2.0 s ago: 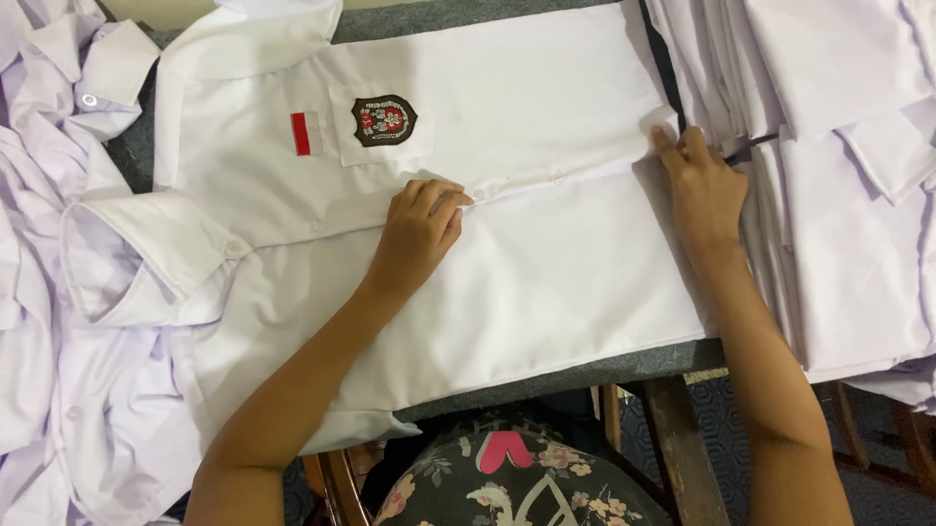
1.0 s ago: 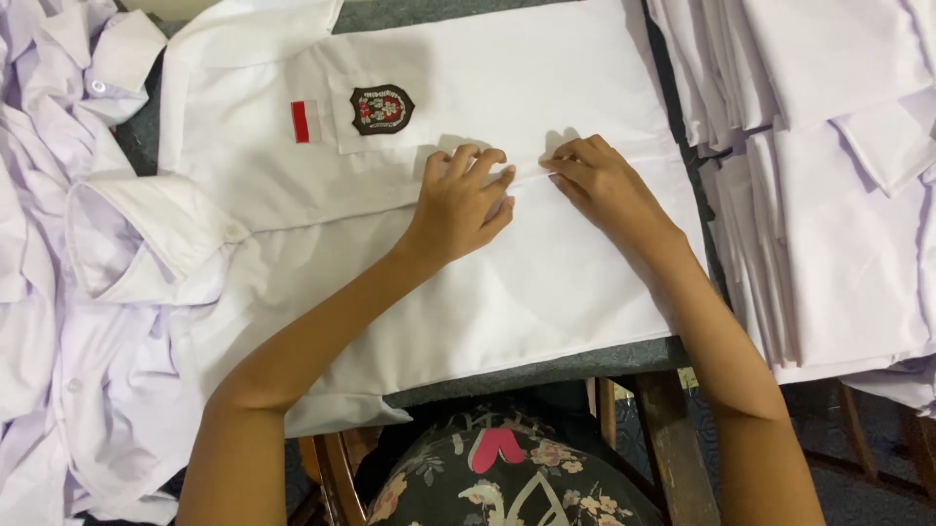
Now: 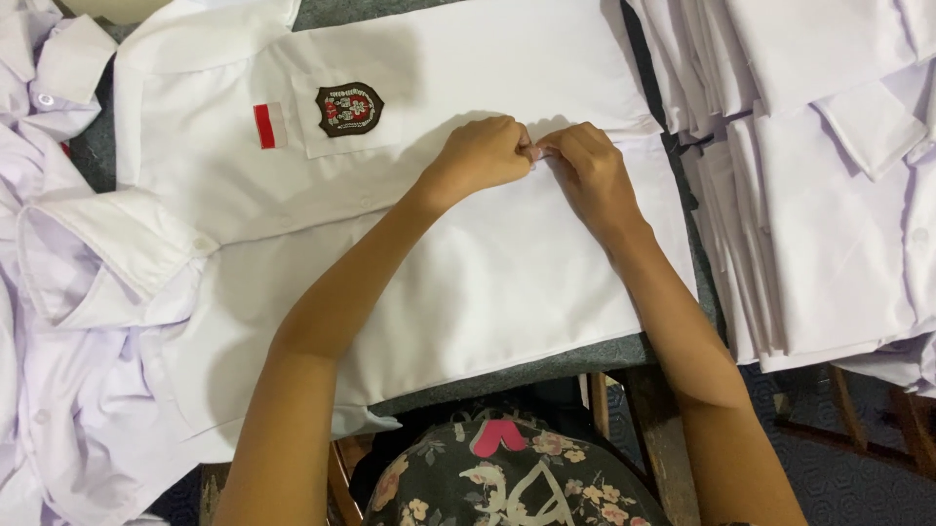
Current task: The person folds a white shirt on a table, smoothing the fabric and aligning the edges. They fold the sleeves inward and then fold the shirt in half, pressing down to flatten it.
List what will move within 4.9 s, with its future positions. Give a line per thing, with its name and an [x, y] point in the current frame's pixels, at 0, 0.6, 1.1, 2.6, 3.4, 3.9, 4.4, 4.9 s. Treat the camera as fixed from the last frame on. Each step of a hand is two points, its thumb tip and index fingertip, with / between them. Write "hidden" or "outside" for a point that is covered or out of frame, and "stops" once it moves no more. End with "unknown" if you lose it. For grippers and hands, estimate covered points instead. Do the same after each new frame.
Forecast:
left hand: [516, 161]/[520, 169] [521, 153]/[522, 159] [515, 150]/[522, 156] [528, 154]/[525, 160] [526, 146]/[502, 160] [520, 143]/[492, 138] [516, 150]/[507, 170] [521, 158]/[520, 174]
right hand: [548, 151]/[540, 151] [555, 143]/[547, 146] [541, 165]/[540, 156] [533, 171]/[539, 162] [536, 161]/[534, 163] stops

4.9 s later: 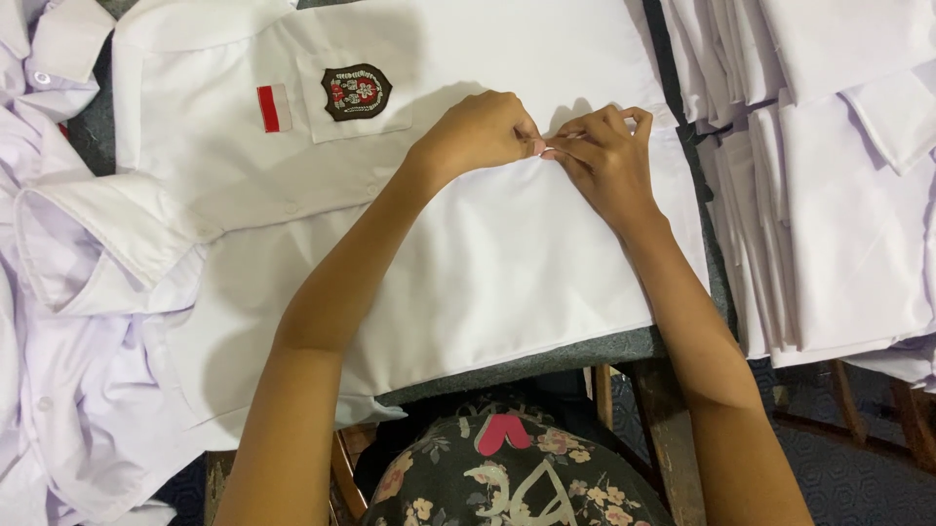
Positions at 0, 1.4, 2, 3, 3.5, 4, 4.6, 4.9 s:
left hand: [533, 146]/[531, 162] [517, 156]/[519, 154] [514, 157]/[516, 151] [535, 144]/[536, 154] [529, 144]/[541, 154] [527, 146]/[533, 151] [531, 140]/[532, 152] [519, 140]/[527, 156]
right hand: [542, 148]/[546, 144] [543, 142]/[547, 152] [543, 137]/[547, 149] [548, 145]/[560, 154] [555, 147]/[556, 153] [548, 156]/[562, 175] [550, 155]/[552, 152] [549, 154]/[551, 159]

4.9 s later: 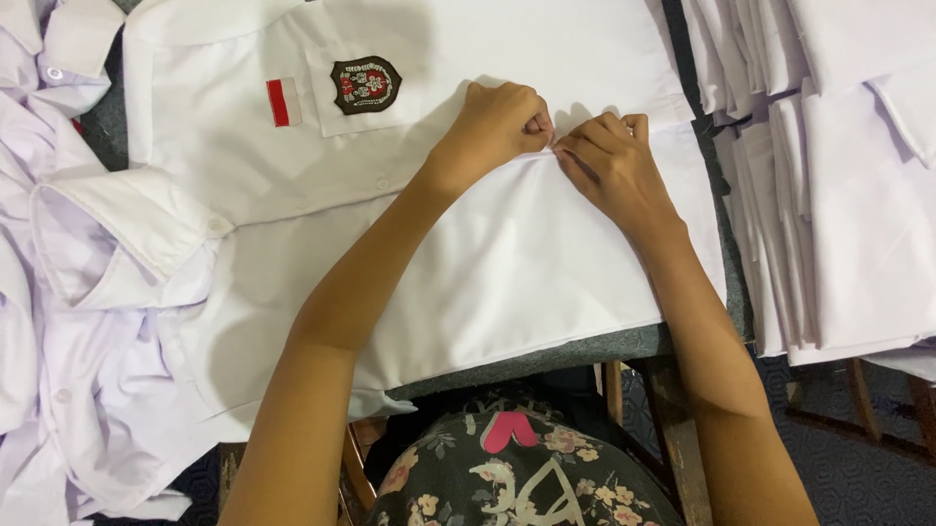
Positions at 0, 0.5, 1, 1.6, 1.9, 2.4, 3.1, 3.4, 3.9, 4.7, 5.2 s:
left hand: [529, 133]/[537, 149] [524, 131]/[538, 150] [536, 135]/[536, 153] [515, 182]/[530, 161] [510, 191]/[535, 158] [511, 190]/[535, 154] [520, 183]/[541, 150] [518, 190]/[539, 163] [388, 184]/[394, 138] [378, 191]/[387, 148] [375, 188]/[381, 148]
right hand: [560, 147]/[562, 152] [564, 149]/[570, 152] [565, 168]/[566, 163] [553, 148]/[554, 137] [555, 147]/[559, 139] [553, 148]/[560, 145] [553, 175]/[555, 165] [564, 170]/[565, 166] [574, 170]/[565, 130] [605, 229]/[601, 181] [638, 184]/[638, 143]

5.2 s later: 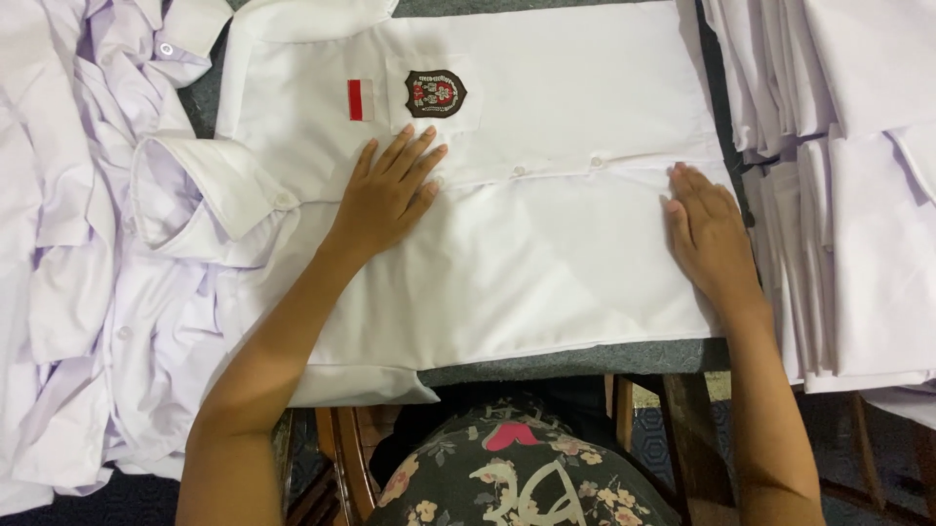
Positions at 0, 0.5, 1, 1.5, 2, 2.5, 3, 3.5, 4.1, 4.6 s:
left hand: [434, 182]/[443, 148] [432, 182]/[441, 149] [431, 183]/[440, 149] [431, 186]/[446, 150] [431, 185]/[446, 149] [445, 162]/[450, 122] [476, 74]/[465, 34] [439, 87]/[439, 43] [294, 55]/[250, 18] [443, 260]/[449, 213]
right hand: [672, 204]/[673, 169] [694, 168]/[693, 137] [714, 177]/[694, 157] [645, 196]/[656, 162] [617, 189]/[629, 150] [563, 139]/[582, 83] [565, 40]/[567, 13] [641, 22]/outside [642, 26]/outside [482, 282]/[468, 231]

